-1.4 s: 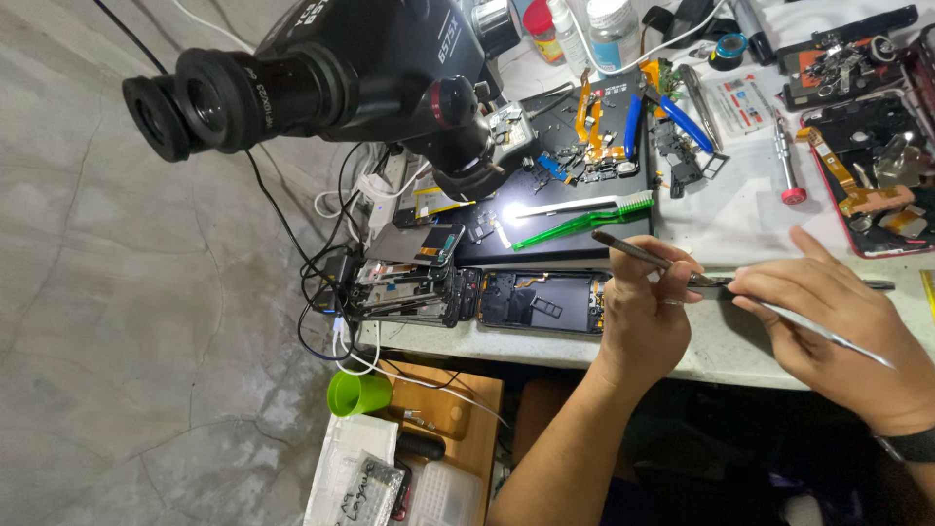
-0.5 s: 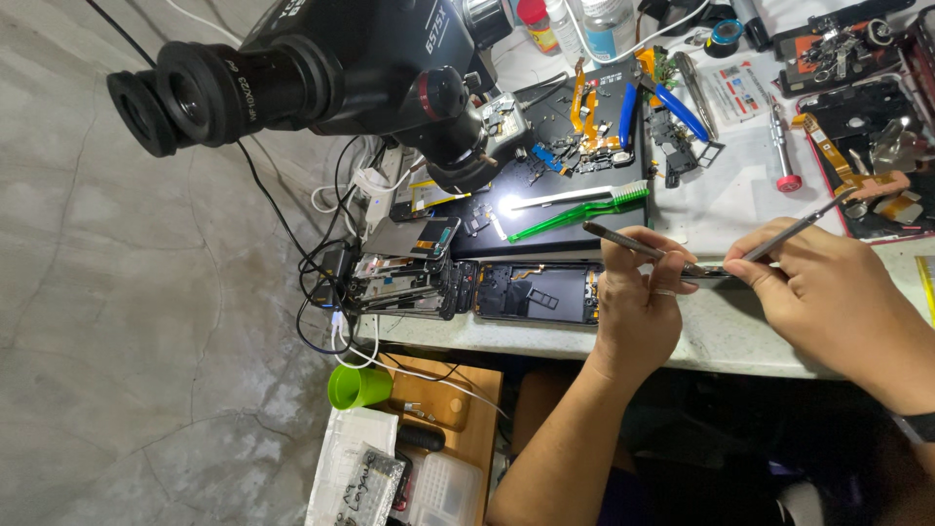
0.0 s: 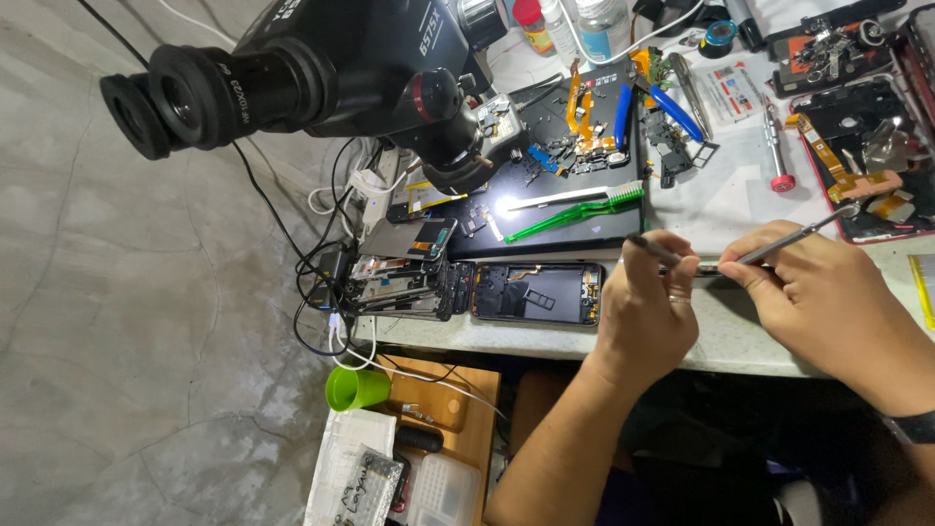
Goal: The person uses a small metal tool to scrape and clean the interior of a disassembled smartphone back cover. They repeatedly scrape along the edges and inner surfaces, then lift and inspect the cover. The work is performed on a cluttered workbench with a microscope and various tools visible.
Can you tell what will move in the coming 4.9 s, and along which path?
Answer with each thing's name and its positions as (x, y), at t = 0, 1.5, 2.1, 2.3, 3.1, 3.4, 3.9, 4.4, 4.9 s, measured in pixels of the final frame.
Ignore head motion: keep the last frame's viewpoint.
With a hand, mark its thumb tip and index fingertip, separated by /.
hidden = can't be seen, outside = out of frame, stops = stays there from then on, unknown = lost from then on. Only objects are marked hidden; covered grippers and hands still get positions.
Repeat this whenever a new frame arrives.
silver metal scraping tool: (790, 238) (797, 256) (796, 253) (798, 254) (800, 255) (801, 253) (804, 252) (796, 256) (817, 268)
dark metal tweezers: (657, 253) (627, 213) (620, 259) (617, 228) (601, 248) (592, 252) (587, 277) (659, 271) (669, 273)
left hand: (689, 258)/(670, 247) (659, 240)/(645, 221) (658, 264)/(639, 252) (652, 244)/(631, 229) (640, 256)/(615, 243) (633, 259)/(609, 249) (623, 270)/(603, 262) (697, 272)/(683, 260) (704, 270)/(691, 259)
right hand: (730, 270)/(733, 259) (733, 275)/(740, 269) (727, 267)/(735, 260) (734, 272)/(741, 265) (734, 268)/(740, 262) (735, 269)/(741, 265) (737, 272)/(745, 265) (738, 273)/(743, 267) (750, 275)/(748, 259)

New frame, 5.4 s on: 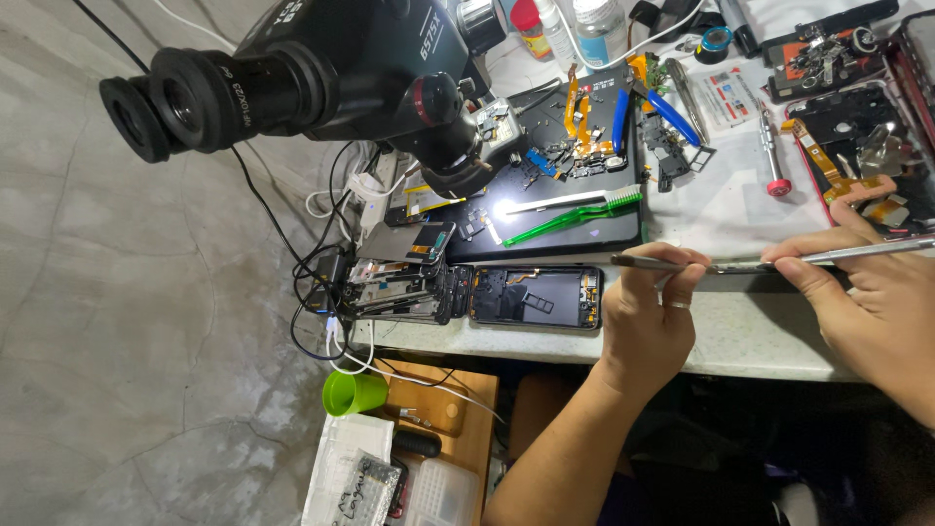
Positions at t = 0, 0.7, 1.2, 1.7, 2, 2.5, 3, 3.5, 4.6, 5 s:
thin black phone cover: (742, 267) (727, 267) (721, 267) (720, 271) (721, 268) (722, 265) (732, 267) (724, 267) (725, 269) (732, 266)
silver metal scraping tool: (856, 251) (840, 265) (829, 274) (804, 261) (793, 239) (799, 246) (836, 243) (826, 274) (786, 235) (835, 257)
right hand: (786, 259)/(783, 256) (759, 274)/(764, 278) (746, 280)/(746, 272) (738, 276)/(749, 269) (740, 267)/(750, 262) (745, 262)/(751, 253) (766, 262)/(769, 261) (754, 275)/(747, 263) (741, 271)/(753, 264) (767, 266)/(763, 260)

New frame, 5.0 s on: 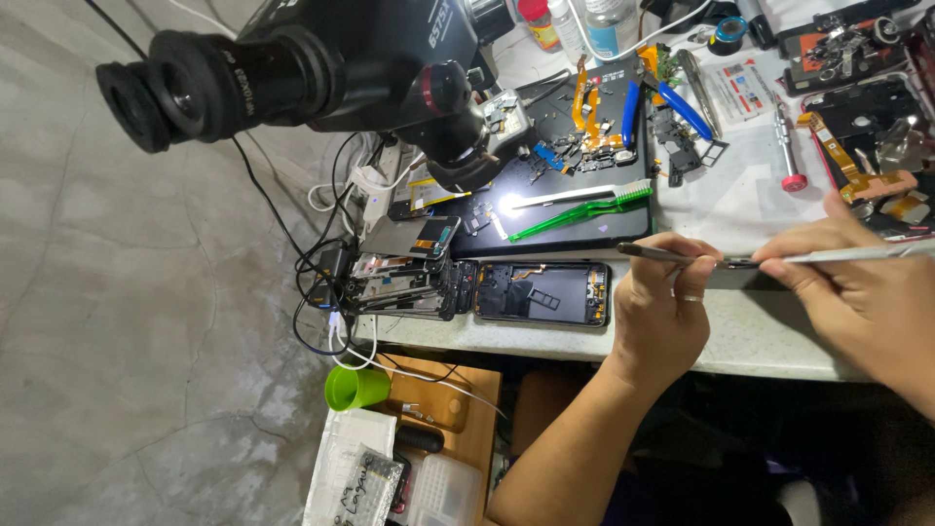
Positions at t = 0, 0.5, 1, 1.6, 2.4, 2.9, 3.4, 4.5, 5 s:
thin black phone cover: (739, 263) (761, 266) (743, 266) (737, 266) (744, 265) stops
silver metal scraping tool: (844, 254) (881, 230) (859, 248) (853, 263) (848, 240) (841, 238) (855, 245) (874, 257) (852, 286)
dark metal tweezers: (662, 254) (663, 261) (663, 262) (661, 263) (662, 258) (705, 185) (702, 193) (699, 193) (696, 198)
left hand: (708, 256)/(687, 248) (710, 257)/(686, 248) (708, 259)/(686, 251) (709, 259)/(685, 250) (712, 258)/(687, 249) (736, 228)/(719, 170) (734, 228)/(724, 200) (736, 223)/(720, 202) (734, 225)/(719, 207)
right hand: (774, 263)/(770, 257) (809, 245)/(806, 246) (778, 264)/(784, 266) (774, 270)/(778, 268) (771, 259)/(784, 255) (765, 265)/(776, 255) (770, 268)/(778, 254) (784, 269)/(791, 260) (776, 278)/(779, 258)

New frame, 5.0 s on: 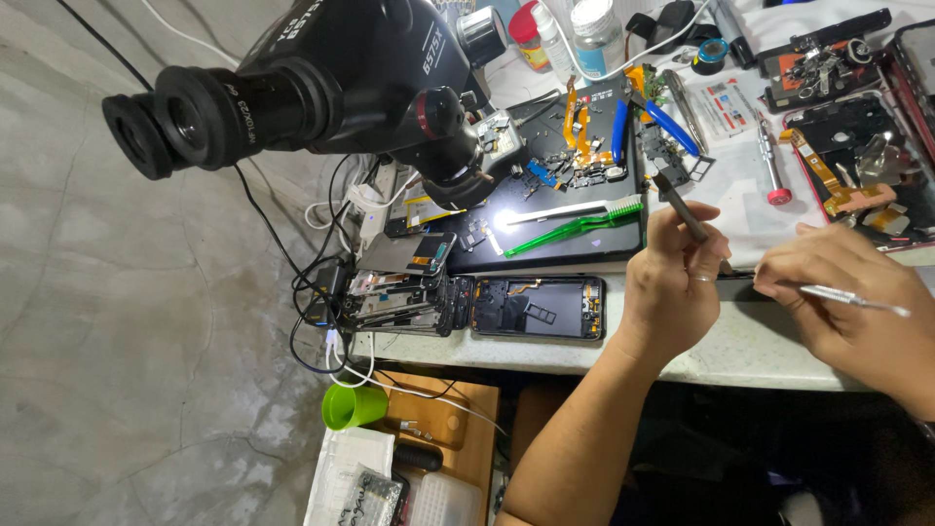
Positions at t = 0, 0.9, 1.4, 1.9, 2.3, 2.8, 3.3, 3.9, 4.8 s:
silver metal scraping tool: (836, 295) (832, 259) (848, 257) (857, 259) (861, 261) (871, 259) (864, 296) (851, 254) (851, 232)
dark metal tweezers: (682, 212) (698, 231) (698, 212) (693, 251) (688, 220) (687, 215) (689, 216) (694, 221) (680, 237)
left hand: (720, 237)/(704, 220) (732, 250)/(716, 229) (731, 241)/(720, 227) (735, 261)/(719, 253) (727, 244)/(714, 235) (726, 242)/(712, 226) (730, 242)/(713, 234) (734, 248)/(716, 238) (725, 250)/(708, 243)
right hand: (763, 288)/(764, 269) (765, 277)/(771, 272) (765, 273)/(781, 265) (778, 277)/(789, 269) (772, 278)/(786, 272) (792, 270)/(797, 269) (773, 286)/(786, 281) (770, 276)/(783, 265) (771, 268)/(783, 263)

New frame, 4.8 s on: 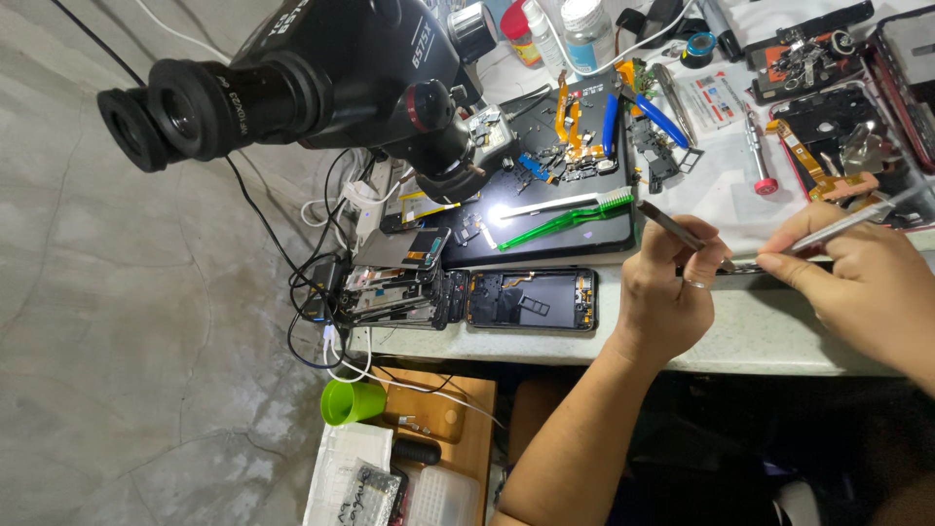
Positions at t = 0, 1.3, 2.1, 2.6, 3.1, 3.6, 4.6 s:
silver metal scraping tool: (844, 224) (853, 258) (854, 263) (841, 237) (829, 214) (873, 239) (857, 270)
right hand: (766, 260)/(778, 255) (773, 272)/(785, 262) (770, 272)/(780, 266) (766, 265)/(785, 255) (762, 255)/(779, 258) (789, 258)/(799, 251) (775, 275)/(785, 268)

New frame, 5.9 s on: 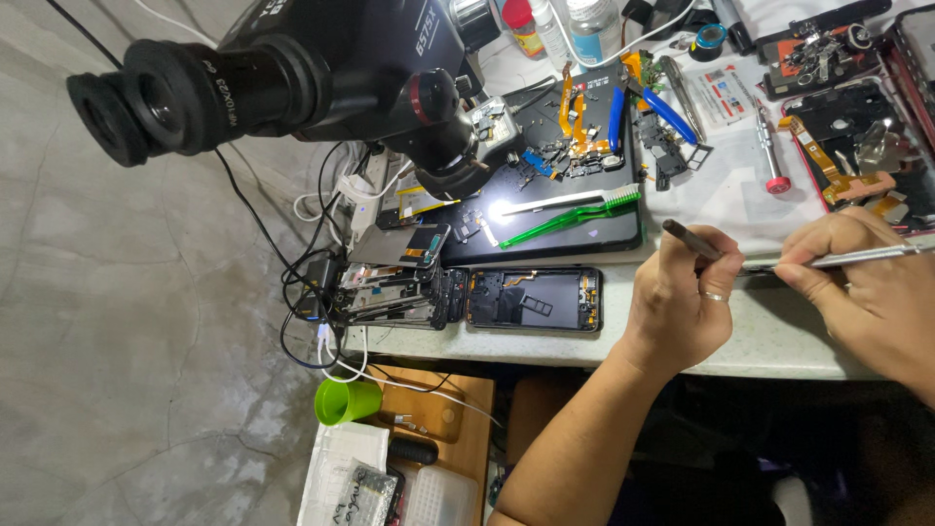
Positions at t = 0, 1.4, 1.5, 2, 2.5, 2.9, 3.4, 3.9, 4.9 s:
silver metal scraping tool: (865, 256) (853, 225) (854, 225) (867, 245) (861, 219) (869, 242) (871, 238) (874, 203) (891, 235)
dark metal tweezers: (694, 243) (714, 222) (716, 218) (711, 225) (712, 225) (710, 230) (713, 225) stops
left hand: (738, 257)/(718, 246) (755, 244)/(735, 236) stops
right hand: (784, 267)/(802, 260) (775, 251)/(787, 254) (777, 251)/(792, 255) (788, 252)/(797, 244) (784, 246)/(793, 246) (786, 251)/(795, 243) (789, 243)/(800, 246) (787, 231)/(801, 242) (812, 240)/(808, 252)

